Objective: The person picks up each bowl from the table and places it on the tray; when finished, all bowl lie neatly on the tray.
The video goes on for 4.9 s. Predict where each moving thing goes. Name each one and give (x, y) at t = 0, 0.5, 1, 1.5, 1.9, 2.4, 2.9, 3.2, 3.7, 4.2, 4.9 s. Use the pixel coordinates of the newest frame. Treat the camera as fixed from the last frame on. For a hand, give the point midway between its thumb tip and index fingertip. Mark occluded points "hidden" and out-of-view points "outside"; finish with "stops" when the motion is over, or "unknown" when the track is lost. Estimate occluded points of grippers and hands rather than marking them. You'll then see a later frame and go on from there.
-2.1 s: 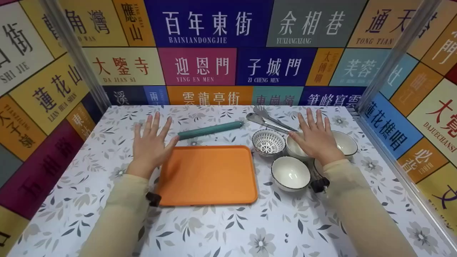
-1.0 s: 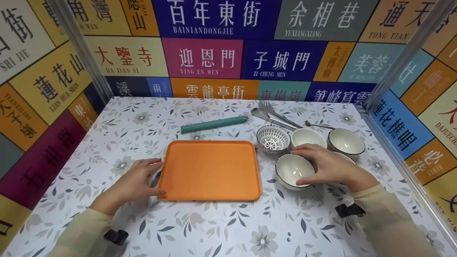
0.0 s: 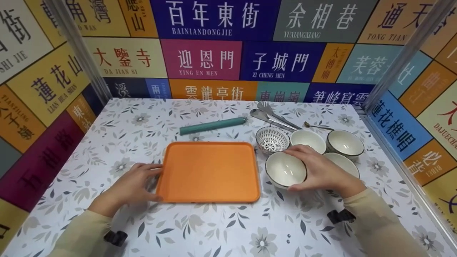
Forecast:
cream bowl with dark rim: (286, 170) (250, 164) (208, 153) (176, 147) stops
right hand: (290, 167) (255, 161) (213, 149) (183, 143) (181, 142) (190, 144) (237, 155) (266, 158) (302, 161) (328, 166) (341, 166)

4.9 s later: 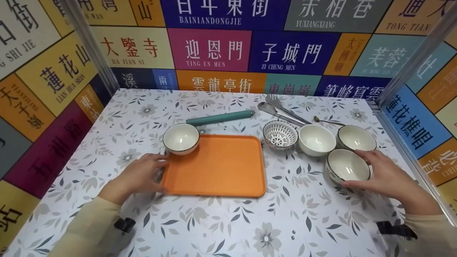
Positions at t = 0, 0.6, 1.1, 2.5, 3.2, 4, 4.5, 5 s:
cream bowl with dark rim: (347, 167) (347, 168) (333, 172) (193, 172) (180, 176) stops
right hand: (352, 163) (352, 165) (339, 169) (201, 168) (189, 171) (274, 134) (284, 132) (279, 134)

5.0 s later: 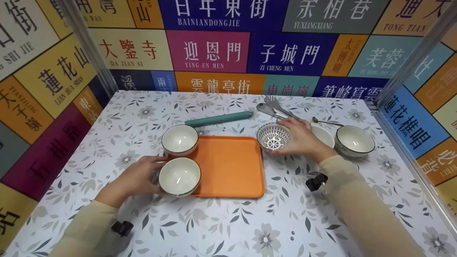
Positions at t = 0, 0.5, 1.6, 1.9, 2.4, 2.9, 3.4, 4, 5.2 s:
black-and-white patterned bowl: (273, 138) (241, 144) (215, 154) stops
plain white bowl: (316, 141) (316, 141) (316, 141) (316, 141) (316, 141) (315, 141) (311, 139) (266, 141) (250, 142)
right hand: (278, 134) (247, 140) (221, 150) (238, 148) (303, 132) (319, 137) (314, 135) (272, 137) (277, 133)

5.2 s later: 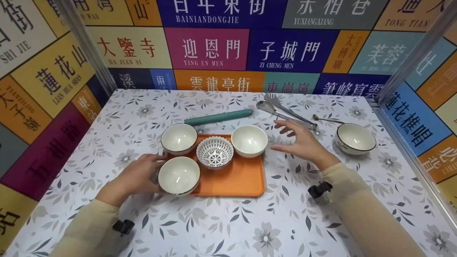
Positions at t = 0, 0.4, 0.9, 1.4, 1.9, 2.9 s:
cream bowl with dark rim: (355, 138) (355, 138) (356, 139) (353, 140) (317, 149) (253, 173)
right hand: (277, 131) (331, 125) (360, 131) (356, 136) (321, 145) (260, 170)

